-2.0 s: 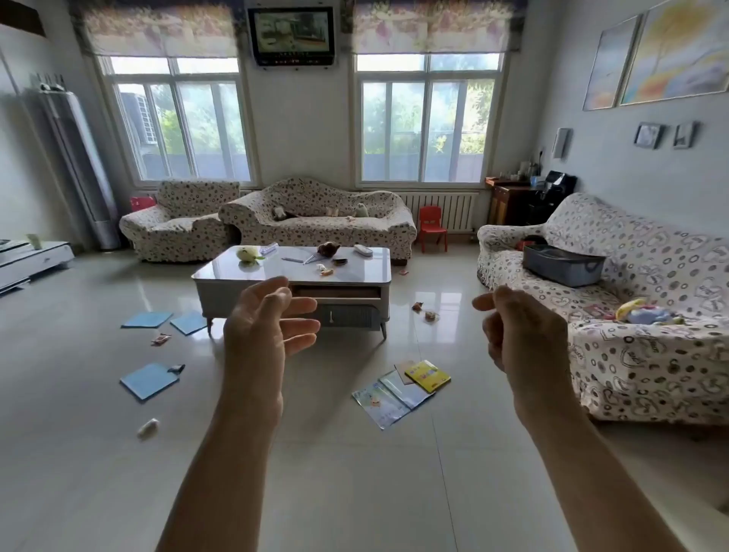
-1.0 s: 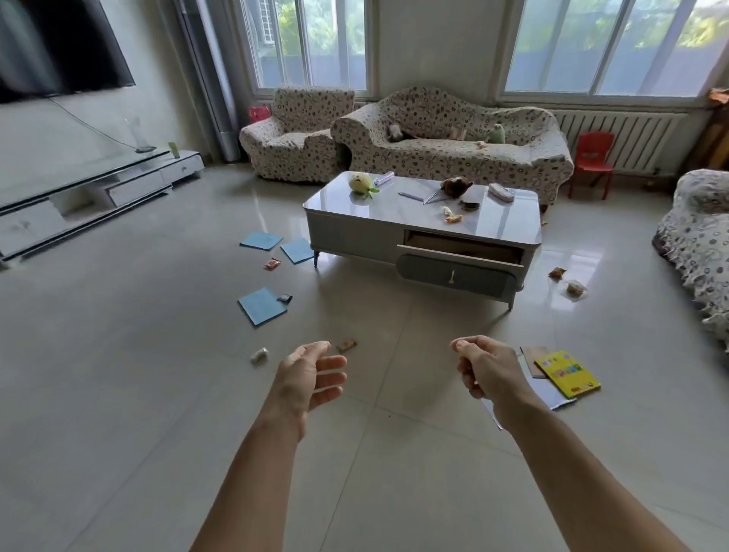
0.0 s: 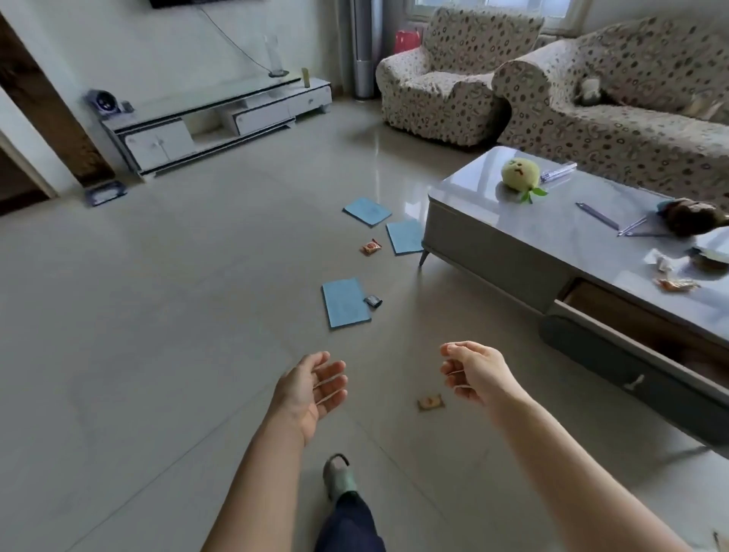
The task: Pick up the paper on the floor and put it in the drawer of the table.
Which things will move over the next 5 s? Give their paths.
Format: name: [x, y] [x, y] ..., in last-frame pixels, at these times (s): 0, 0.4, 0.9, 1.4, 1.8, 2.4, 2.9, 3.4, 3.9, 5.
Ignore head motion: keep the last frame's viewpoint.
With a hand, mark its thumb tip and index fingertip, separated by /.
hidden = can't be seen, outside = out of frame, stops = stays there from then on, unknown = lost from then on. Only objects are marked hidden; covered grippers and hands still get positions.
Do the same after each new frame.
blue paper booklet with green mark: [345, 302] [345, 302] [345, 302] [345, 302] [345, 302] [341, 302] [332, 266] [318, 217] [335, 195] [354, 175]
left hand: [322, 356]/[332, 358] [301, 239]/[306, 239] [318, 214]/[321, 214] [335, 229]/[337, 231] [333, 266]/[335, 266] [333, 300]/[330, 306] [322, 261]/[322, 262] [308, 209]/[310, 209] [327, 186]/[329, 188] [356, 168]/[357, 169]
right hand: [447, 354]/[438, 353] [381, 252]/[376, 252] [371, 219]/[367, 220] [367, 235]/[364, 236] [353, 266]/[350, 267] [352, 306]/[360, 305] [349, 274]/[356, 275] [340, 221]/[347, 223] [357, 200]/[361, 203] [370, 187]/[367, 187]

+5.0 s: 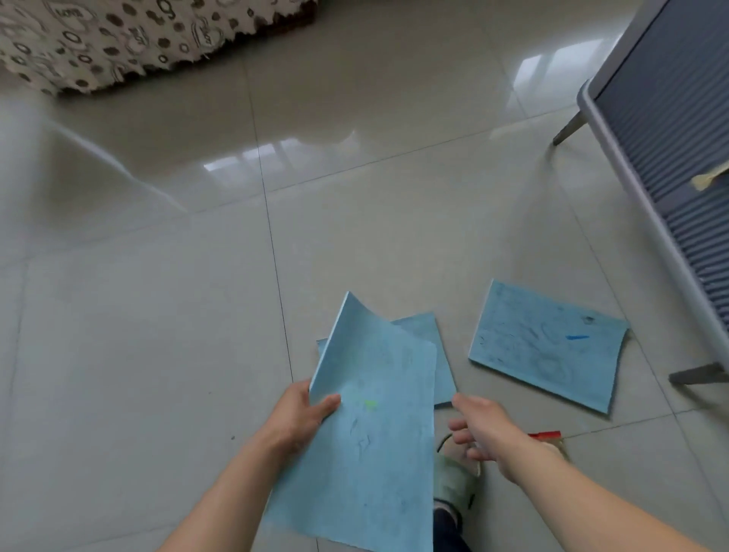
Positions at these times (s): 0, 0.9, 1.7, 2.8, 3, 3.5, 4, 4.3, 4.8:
blue paper booklet with green mark: [364, 432] [338, 358] [353, 346] [415, 346] [416, 350] [421, 353] [448, 300] [470, 253] [508, 197]
blue paper booklet with pencil scribbles: [412, 347] [409, 372] [406, 356] [431, 275] [430, 276] [421, 277] [441, 222] [489, 171] [559, 87]
blue paper booklet with dark blue stroke: [548, 344] [548, 344] [548, 344] [548, 344] [548, 344] [548, 335] [483, 326] [496, 288] [533, 237]
left hand: [337, 399]/[343, 402] [332, 334]/[336, 335] [339, 322]/[337, 324] [404, 324]/[403, 330] [405, 333]/[405, 337] [410, 340]/[412, 335] [458, 280]/[462, 278] [509, 233]/[501, 244] [542, 191]/[550, 185]
right hand: [458, 403]/[451, 411] [413, 402]/[415, 406] [413, 379]/[407, 382] [489, 346]/[484, 352] [510, 374]/[507, 332] [520, 349]/[511, 336] [499, 268]/[503, 272] [514, 206]/[513, 222] [586, 103]/[553, 162]

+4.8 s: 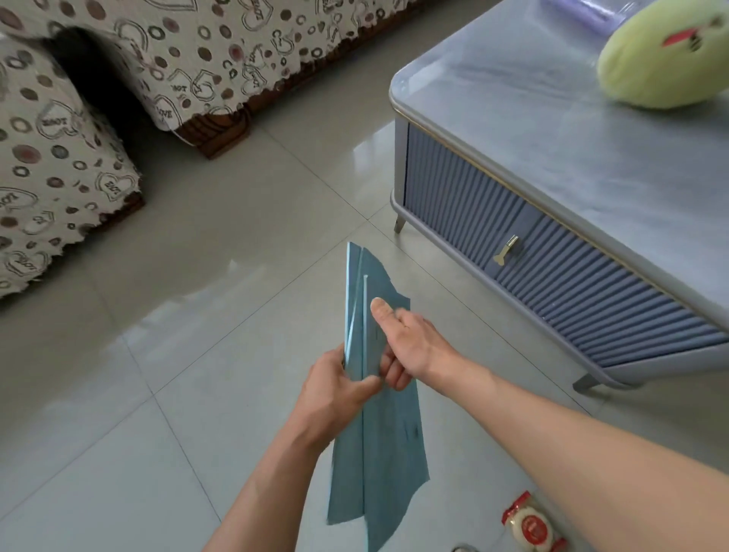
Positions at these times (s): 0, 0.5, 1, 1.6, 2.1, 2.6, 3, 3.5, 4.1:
blue paper booklet with green mark: [354, 393] [392, 335] [482, 192] hidden hidden hidden hidden hidden hidden
blue paper booklet with pencil scribbles: [353, 273] [369, 167] outside hidden hidden hidden hidden hidden hidden
blue paper booklet with dark blue stroke: [394, 404] [463, 335] [573, 177] [690, 35] [660, 50] outside outside hidden outside
left hand: [376, 381]/[381, 370] [454, 299]/[445, 273] [539, 111]/[545, 78] [625, 43]/[599, 15] [598, 38]/[597, 36] outside unknown
right hand: [372, 299]/[378, 334] [507, 260]/[458, 287] [688, 129]/[686, 134] outside outside outside unknown

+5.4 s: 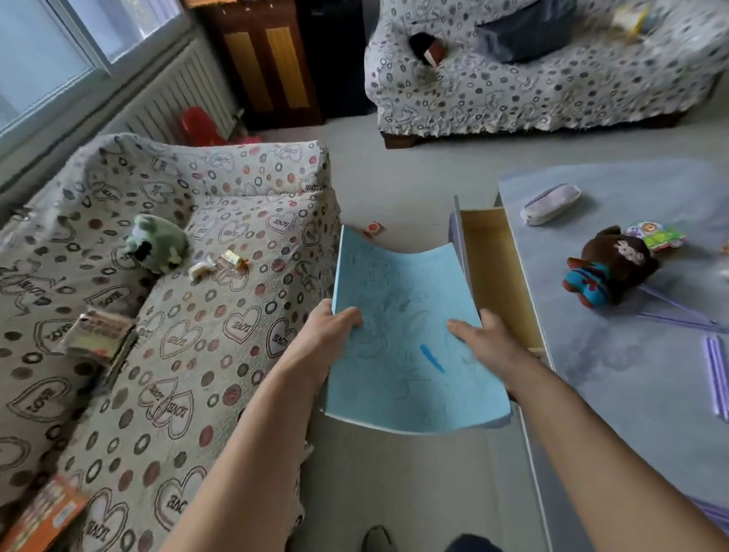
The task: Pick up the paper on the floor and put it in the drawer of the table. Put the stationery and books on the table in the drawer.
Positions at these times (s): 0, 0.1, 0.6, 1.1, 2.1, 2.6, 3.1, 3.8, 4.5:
blue paper booklet with dark blue stroke: [410, 339] [423, 319] [475, 258] [482, 257] [492, 239] [492, 241] [487, 237] stops
left hand: [359, 319]/[358, 312] [380, 294]/[377, 291] [456, 231]/[455, 234] [467, 234]/[466, 237] [481, 232]/[482, 229] [484, 243]/[481, 248] [486, 241]/[481, 246] [481, 210]/[483, 210] [586, 198]/[591, 200]
right hand: [441, 317]/[445, 322] [451, 301]/[455, 304] [495, 251]/[503, 261] [496, 260]/[493, 265] [507, 256]/[506, 259] [510, 255]/[508, 255] [494, 256]/[494, 260] [500, 220]/[498, 221] [614, 216]/[607, 213]

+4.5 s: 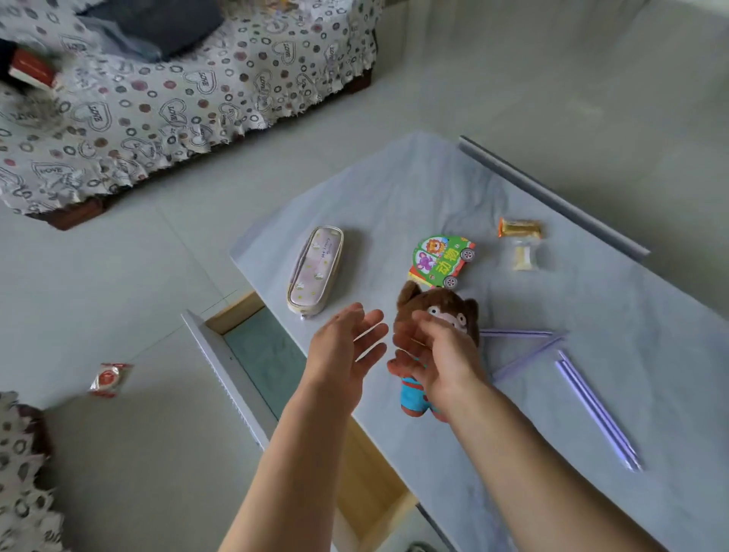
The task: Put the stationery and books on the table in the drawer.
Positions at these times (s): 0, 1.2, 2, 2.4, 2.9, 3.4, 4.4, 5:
pale pink pencil case: [314, 270] [318, 260] [321, 275] [291, 317] [268, 378] [331, 429] [334, 437] [334, 437]
green car-shaped book: [441, 262] [446, 266] [433, 259] [343, 277] [313, 391] [373, 464] stops
left hand: [361, 312]/[369, 307] [352, 255]/[328, 230] [344, 283]/[300, 252] [315, 312]/[268, 295] [289, 372]/[246, 365] [355, 432]/[314, 407] [333, 416]/[338, 420] [369, 344]/[382, 348]
right hand: [414, 318]/[401, 319] [431, 250]/[477, 264] [428, 248]/[440, 255] [351, 277]/[358, 285] [310, 406]/[315, 405] [390, 467]/[392, 469] [343, 460]/[342, 455] [459, 407]/[440, 412]

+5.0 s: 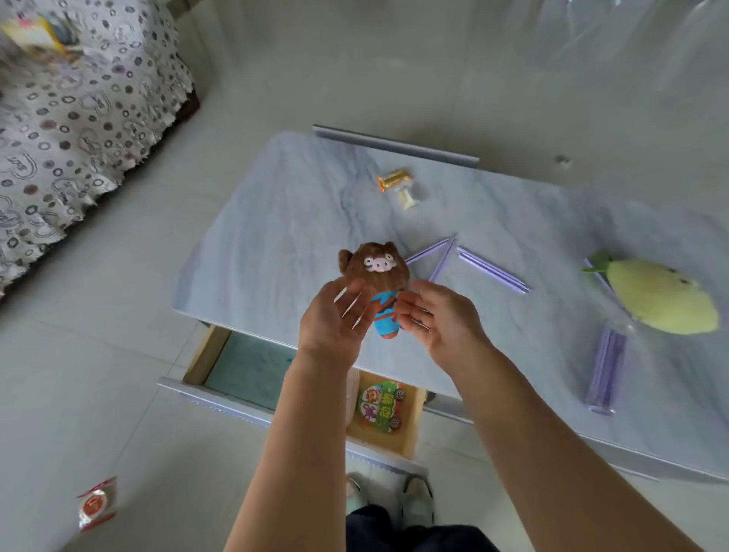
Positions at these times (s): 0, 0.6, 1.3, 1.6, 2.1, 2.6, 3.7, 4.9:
left hand: [348, 283]/[357, 282] [303, 220]/[316, 218] [135, 519]/[139, 496] unknown
right hand: [415, 287]/[407, 294] [465, 226]/[451, 234] [406, 283]/[378, 279] outside unknown

